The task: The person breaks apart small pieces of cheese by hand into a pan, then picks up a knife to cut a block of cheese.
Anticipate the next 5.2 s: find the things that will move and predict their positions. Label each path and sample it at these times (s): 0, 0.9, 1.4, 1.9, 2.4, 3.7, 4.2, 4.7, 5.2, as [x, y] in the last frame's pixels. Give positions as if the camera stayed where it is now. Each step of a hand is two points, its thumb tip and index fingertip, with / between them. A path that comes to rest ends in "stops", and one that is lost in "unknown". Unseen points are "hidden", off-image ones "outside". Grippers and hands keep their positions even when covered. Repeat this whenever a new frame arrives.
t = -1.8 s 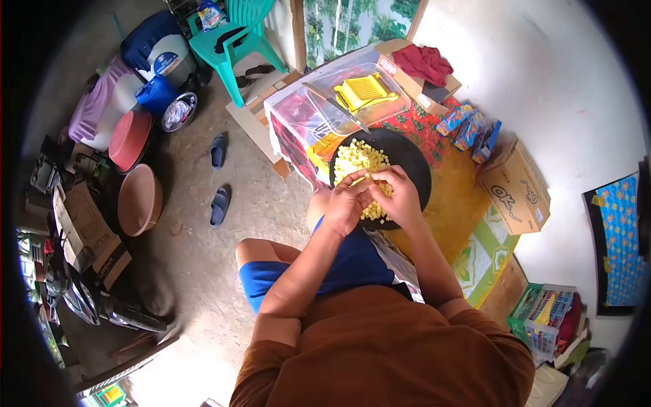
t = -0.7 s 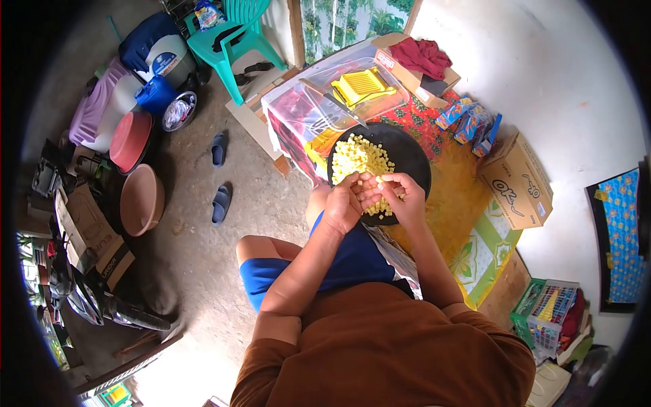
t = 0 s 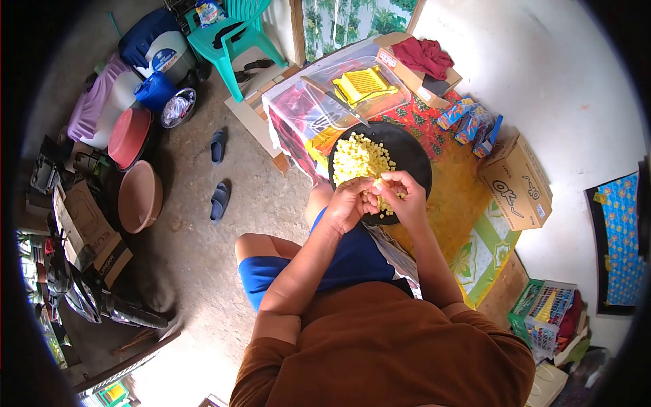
small pale yellow cheese piece: [377, 183] [383, 181] [383, 183] [394, 171] [381, 152] hidden hidden hidden hidden
bunch of pale yellow cheese strips: hidden hidden hidden hidden hidden [407, 182] [407, 176] [400, 179] [390, 175]
left hand: [370, 181]/[376, 183] [370, 180]/[376, 179] [378, 182]/[380, 185] [374, 181]/[379, 183] [380, 159]/[374, 153] [378, 181]/[377, 156] [382, 186]/[383, 184] [377, 196]/[379, 194] [384, 181]/[388, 181]
right hand: [382, 186]/[385, 177] [385, 187]/[385, 175] [386, 188]/[387, 178] [399, 175]/[397, 167] [386, 159]/[384, 151] [402, 189]/[414, 174] [407, 178]/[410, 165] [397, 186]/[403, 172] [393, 184]/[395, 165]

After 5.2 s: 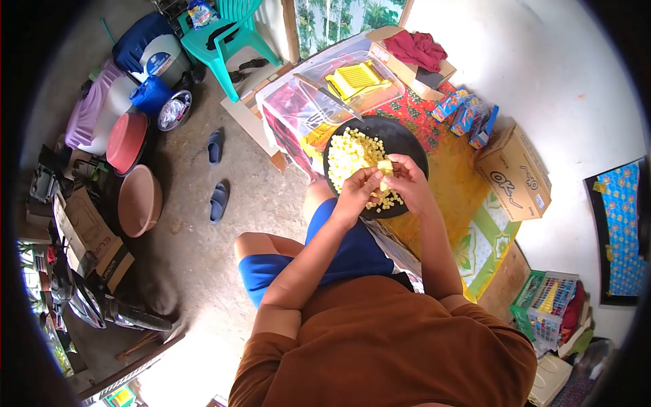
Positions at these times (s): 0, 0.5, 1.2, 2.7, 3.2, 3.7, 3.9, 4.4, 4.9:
bunch of pale yellow cheese strips: [384, 169] [385, 170] [384, 170] [378, 181] [377, 180] [396, 170] [406, 169] [365, 182] [380, 177]
left hand: [378, 175]/[383, 175] [379, 171]/[384, 163] [375, 169]/[382, 164] [366, 166]/[376, 165] [365, 168]/[373, 166] [360, 170]/[373, 170] [353, 171]/[368, 168] stops
right hand: [387, 177]/[389, 159] [395, 172]/[395, 152] [395, 170]/[394, 152] [384, 170]/[379, 163] [383, 172]/[376, 163] [401, 161]/[398, 151] [407, 170]/[409, 165] [370, 185]/[372, 170] [385, 173]/[379, 167]

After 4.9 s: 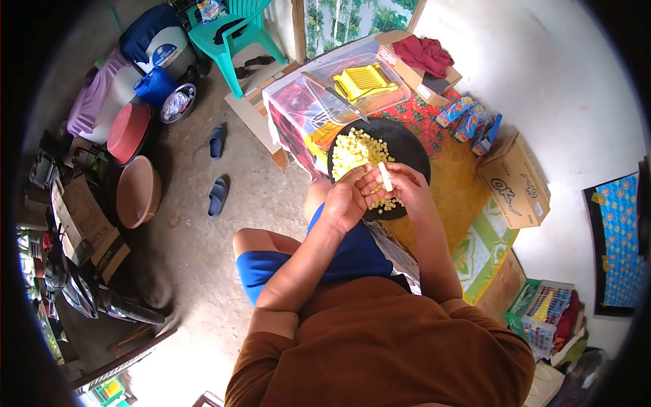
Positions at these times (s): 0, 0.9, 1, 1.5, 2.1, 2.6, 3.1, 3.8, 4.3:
bunch of pale yellow cheese strips: [386, 177] [381, 183] [379, 182] [375, 179] [384, 178] [399, 171] [394, 163] stops
left hand: [363, 169]/[372, 167] [369, 169]/[374, 167] [366, 168]/[373, 168] [370, 172]/[374, 180] [367, 171]/[375, 175] [383, 172]/[377, 168] [391, 162]/[386, 164] [386, 162]/[386, 164] [392, 164]/[391, 166]
right hand: [391, 173]/[384, 168] [384, 178]/[375, 177] [384, 178]/[375, 175] [382, 183]/[378, 173] [392, 178]/[389, 171] [403, 171]/[402, 166] [398, 165]/[396, 161] stops

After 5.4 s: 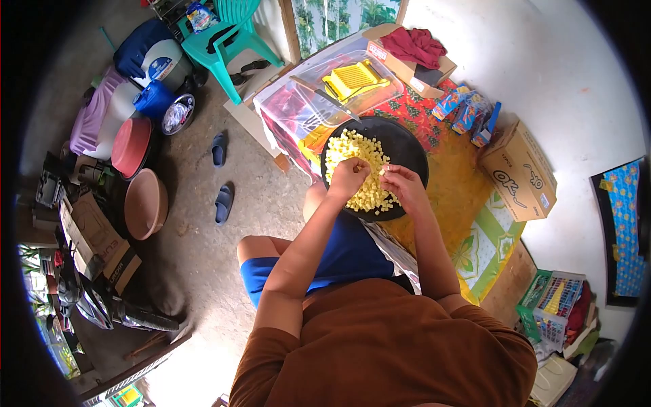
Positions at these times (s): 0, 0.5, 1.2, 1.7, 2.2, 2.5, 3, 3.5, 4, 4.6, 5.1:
left hand: [367, 168]/[364, 168] [369, 166]/[368, 166] [362, 167]/[363, 164] [378, 165]/[378, 172] [376, 164]/[374, 176] [378, 166]/[377, 176] [375, 164]/[379, 170] [388, 163]/[388, 176] [390, 166]/[390, 176] [340, 165]/[341, 169] [347, 173]/[351, 175]
right hand: [388, 172]/[385, 167] [388, 172]/[386, 167] [385, 171]/[382, 167] [384, 170]/[385, 158] [386, 172]/[387, 158] [388, 171]/[389, 159] [391, 171]/[388, 161] [392, 177]/[396, 168] [394, 174]/[396, 166] [374, 175]/[374, 166] [377, 185]/[381, 178]

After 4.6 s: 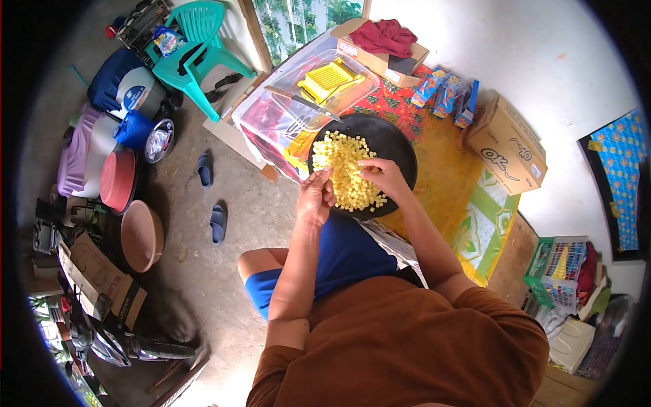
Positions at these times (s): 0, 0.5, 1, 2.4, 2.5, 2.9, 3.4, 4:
left hand: [328, 170]/[330, 173] [337, 176]/[341, 177] [350, 178]/[349, 179] [357, 176]/[363, 172] [357, 176]/[363, 170] [358, 175]/[363, 169] [361, 176]/[366, 173] [350, 173]/[358, 171]
right hand: [363, 173]/[362, 164] [368, 182]/[370, 175] [370, 179]/[371, 173] [371, 175]/[366, 167] [372, 175]/[367, 168] [372, 173]/[369, 169] [372, 175]/[369, 171] [380, 171]/[375, 166]

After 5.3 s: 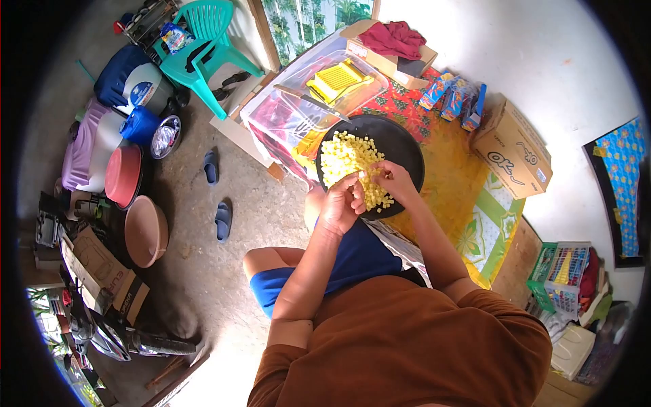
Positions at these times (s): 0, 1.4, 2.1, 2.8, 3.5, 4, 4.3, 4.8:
left hand: [356, 177]/[363, 174] [365, 178]/[368, 180] [362, 176]/[368, 176] [364, 176]/[368, 180] [359, 176]/[367, 175] [371, 177]/[373, 178] stops

